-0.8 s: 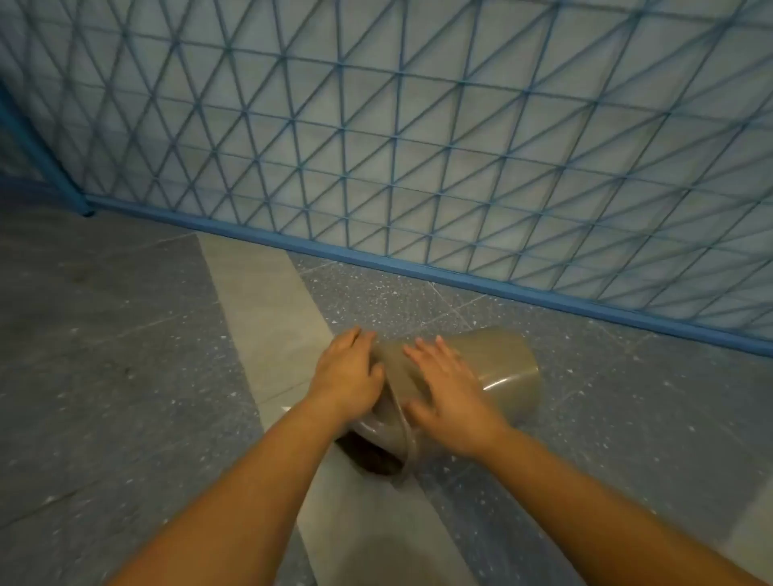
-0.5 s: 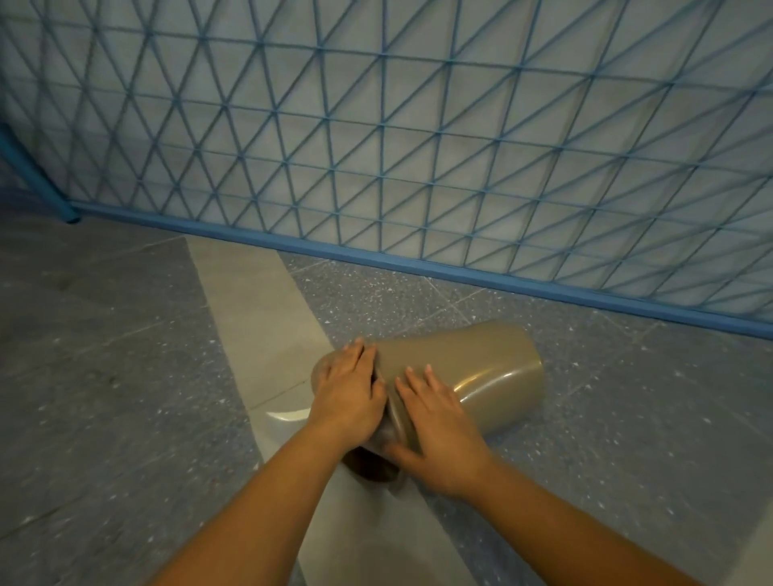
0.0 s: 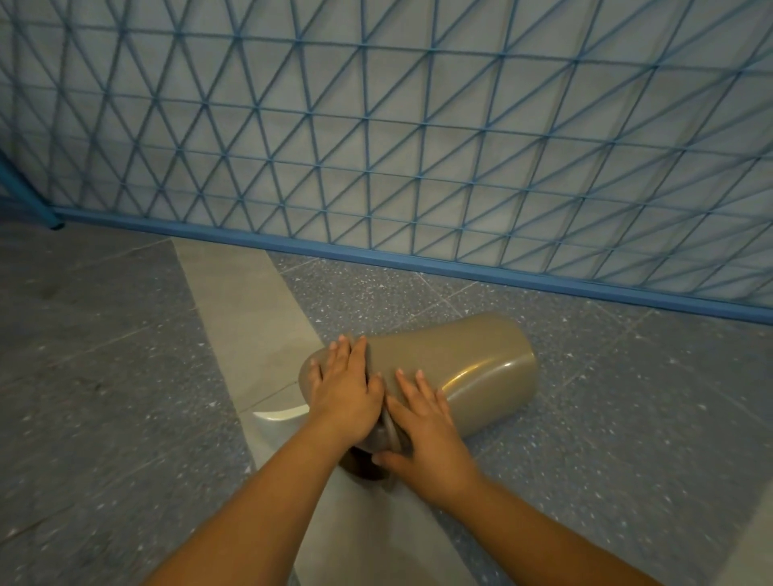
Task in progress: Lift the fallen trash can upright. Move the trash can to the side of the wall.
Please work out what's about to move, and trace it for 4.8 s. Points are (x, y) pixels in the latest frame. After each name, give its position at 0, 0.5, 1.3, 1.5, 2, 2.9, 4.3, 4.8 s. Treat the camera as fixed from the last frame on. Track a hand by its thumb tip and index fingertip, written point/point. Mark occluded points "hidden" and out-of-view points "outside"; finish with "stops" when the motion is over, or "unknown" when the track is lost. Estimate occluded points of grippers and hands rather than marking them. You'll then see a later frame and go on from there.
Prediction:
brown trash can with white swing lid: (423, 384) (422, 387) (476, 341) (490, 340) (484, 339) (541, 292) (539, 258) (535, 257)
left hand: (375, 369)/(361, 332) (377, 359)/(365, 329) (420, 296)/(398, 253) (437, 304)/(426, 276) (408, 351)/(411, 352) (494, 304)/(496, 301) (488, 254)/(487, 252) (489, 259)/(488, 255)
right hand: (372, 451)/(377, 380) (394, 396)/(383, 389) (555, 344)/(550, 344) (562, 366)/(548, 358) (574, 374)/(566, 357) (630, 308)/(633, 301) (613, 269)/(616, 265) (613, 262)/(615, 258)

